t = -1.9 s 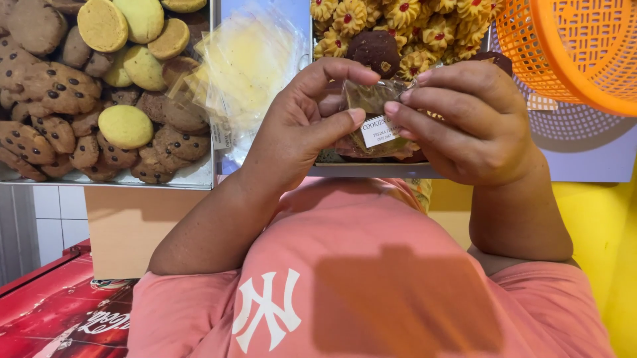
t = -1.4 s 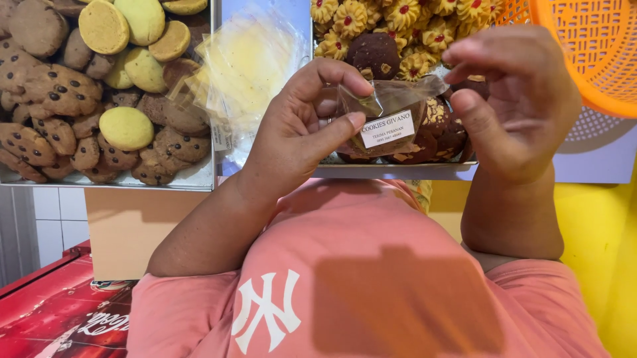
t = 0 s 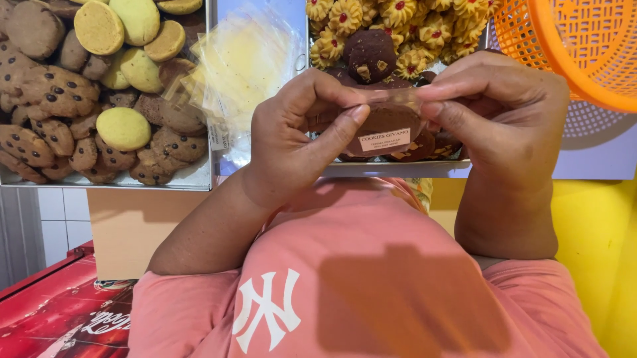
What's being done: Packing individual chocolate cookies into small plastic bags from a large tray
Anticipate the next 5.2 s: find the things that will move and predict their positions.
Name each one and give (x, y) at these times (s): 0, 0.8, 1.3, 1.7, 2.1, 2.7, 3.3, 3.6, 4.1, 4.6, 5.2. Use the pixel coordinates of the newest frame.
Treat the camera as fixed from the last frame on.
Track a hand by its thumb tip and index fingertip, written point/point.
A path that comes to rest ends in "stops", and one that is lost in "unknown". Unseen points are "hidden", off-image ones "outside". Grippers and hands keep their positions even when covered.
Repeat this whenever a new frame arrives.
bagged chocolate cookie with label: (386, 124) (386, 142) (382, 137) (385, 125) (384, 123) (405, 56) (383, 77) (385, 109) (386, 92) (426, 111) (377, 82)
left hand: (361, 115)/(356, 110) (345, 120)/(354, 122) (359, 118)/(341, 112) (355, 112)/(349, 94) (349, 102)/(355, 70) (346, 85)/(370, 74) (372, 115)/(368, 71) (366, 125)/(386, 89) (370, 111)/(364, 78) (321, 65)/(380, 81) (354, 101)/(349, 64)
right hand: (419, 102)/(425, 90) (440, 117)/(435, 120) (431, 105)/(421, 117) (423, 112)/(425, 64) (421, 87)/(429, 93) (441, 64)/(453, 61) (464, 117)/(454, 105) (404, 114)/(410, 56) (440, 88)/(439, 29) (418, 127)/(460, 42) (468, 79)/(480, 31)

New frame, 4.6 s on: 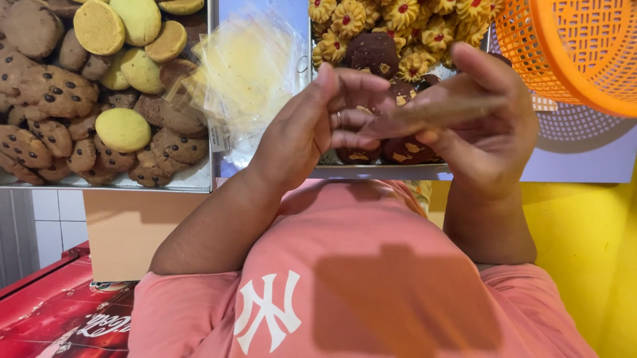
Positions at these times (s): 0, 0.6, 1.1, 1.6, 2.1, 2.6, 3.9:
bagged chocolate cookie with label: (430, 116) (382, 87) (382, 95) (381, 93) (386, 132) (394, 142) (385, 141)
left hand: (326, 70)/(384, 86) (358, 106)/(353, 68) (361, 110)/(352, 77) (381, 116)/(372, 78) (377, 115)/(394, 107) (365, 117)/(392, 104) (354, 102)/(356, 105)
right hand: (422, 132)/(465, 48) (472, 85)/(484, 38) (451, 89)/(483, 86) (413, 102)/(480, 28) (412, 117)/(426, 62) (427, 116)/(434, 93) (420, 131)/(412, 134)

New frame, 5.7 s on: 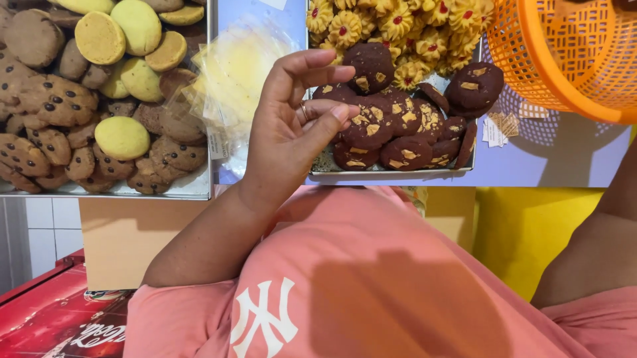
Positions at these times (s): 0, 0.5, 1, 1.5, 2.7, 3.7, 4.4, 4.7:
small clear plastic bag: hidden hidden hidden hidden hidden (282, 82) (288, 92) (319, 104)
left hand: (344, 110)/(329, 60) (342, 107)/(331, 59) (347, 105)/(338, 61) (271, 70)/(298, 88) (276, 92)/(263, 99) (283, 90)/(256, 97) (270, 88)/(269, 101) (320, 113)/(290, 122)

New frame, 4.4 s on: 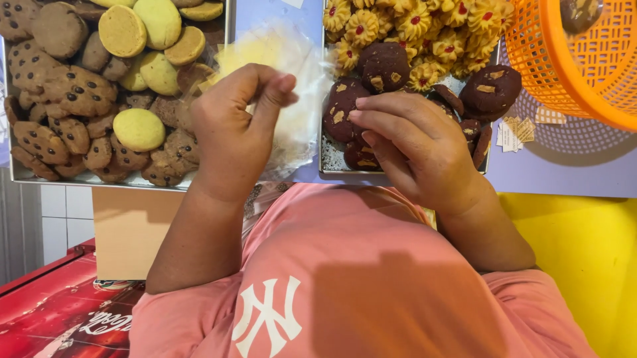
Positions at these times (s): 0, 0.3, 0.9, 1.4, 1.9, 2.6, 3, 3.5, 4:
small clear plastic bag: (307, 85) (337, 98) (362, 108) (381, 122) (384, 113) (405, 105) (407, 112) (399, 116) (399, 116)
left hand: (290, 80)/(287, 94) (337, 107)/(307, 115) (367, 129)/(351, 130) (380, 132)/(354, 134) (383, 112)/(375, 121) (370, 90)/(411, 76) (375, 98)/(419, 77) (348, 92)/(416, 60) (364, 92)/(422, 66)
right hand: (370, 131)/(356, 115) (378, 130)/(377, 95) (368, 125)/(369, 122) (420, 154)/(398, 112) (384, 181)/(359, 131) (399, 158)/(366, 112) (421, 174)/(376, 94) (417, 179)/(364, 109) (387, 177)/(352, 155)

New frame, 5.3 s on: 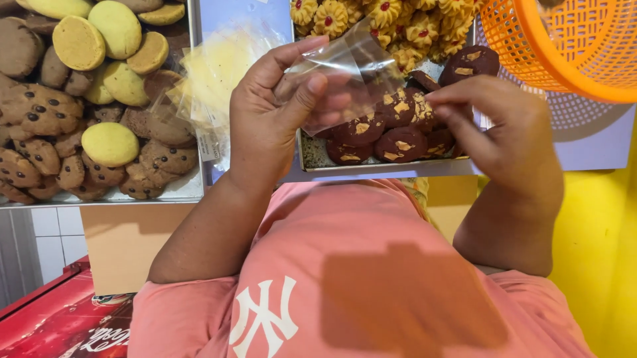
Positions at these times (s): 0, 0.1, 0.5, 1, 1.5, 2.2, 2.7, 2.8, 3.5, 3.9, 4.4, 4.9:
small clear plastic bag: (343, 82) (347, 79) (326, 77) (323, 77) (334, 87) (339, 92) (345, 94) (344, 95) (350, 87) (342, 87) (337, 85) (328, 75)
chocolate cookie with nut topping: (358, 123) (358, 123) (355, 124) (409, 92) (420, 55) (386, 83) (378, 84) (379, 84) (352, 90) (335, 95) (322, 95) (315, 83)
left hand: (324, 80)/(322, 43) (323, 77)/(322, 43) (302, 75)/(301, 42) (301, 85)/(294, 41) (326, 104)/(322, 64) (333, 105)/(330, 61) (338, 97)/(348, 60) (330, 90)/(347, 55) (335, 85)/(348, 48) (334, 78)/(349, 44) (319, 79)/(332, 34) (311, 69)/(318, 55)
right hand: (439, 106)/(433, 97) (411, 119)/(404, 104) (367, 134)/(357, 123) (421, 86)/(410, 68) (454, 50)/(456, 43) (412, 69)/(411, 54) (394, 66)/(419, 40) (395, 64)/(418, 43) (398, 49)/(387, 50) (408, 71)/(371, 62) (462, 44)/(440, 54) (543, 108)/(535, 98)

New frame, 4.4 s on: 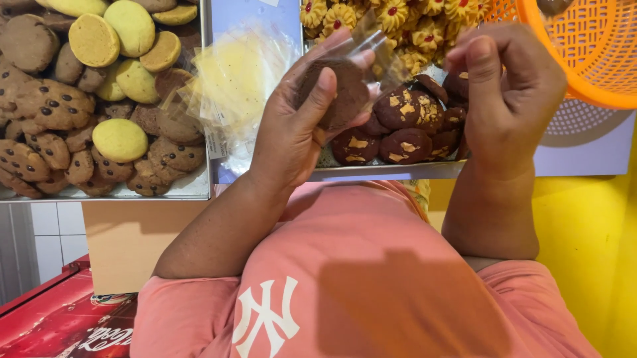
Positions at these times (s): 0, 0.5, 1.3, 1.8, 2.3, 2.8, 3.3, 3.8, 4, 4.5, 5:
small clear plastic bag: (346, 85) (338, 75) (349, 79) (361, 92) (360, 100) (359, 97) (356, 90) stops
chocolate cookie with nut topping: (332, 93) (325, 82) (337, 89) (351, 104) (349, 112) (350, 108) (345, 104) stops
small white paper label: hidden hidden (516, 114) (433, 75) (392, 98) (365, 102) (357, 97) stops
left hand: (330, 78)/(342, 36) (322, 68)/(328, 56) (326, 74)/(346, 56) (336, 81)/(360, 76) (332, 84)/(361, 82) (330, 77)/(362, 77) (326, 72)/(366, 71) (328, 74)/(359, 68) stops
right hand: (469, 45)/(447, 56) (545, 112)/(537, 102) (514, 120)/(524, 120) (441, 91)/(465, 62) (409, 103)/(416, 84) (392, 94)/(393, 90) (406, 83)/(391, 88) (409, 82)/(391, 85) (408, 85)/(389, 78) (403, 91)/(382, 86) (407, 97)/(378, 88)

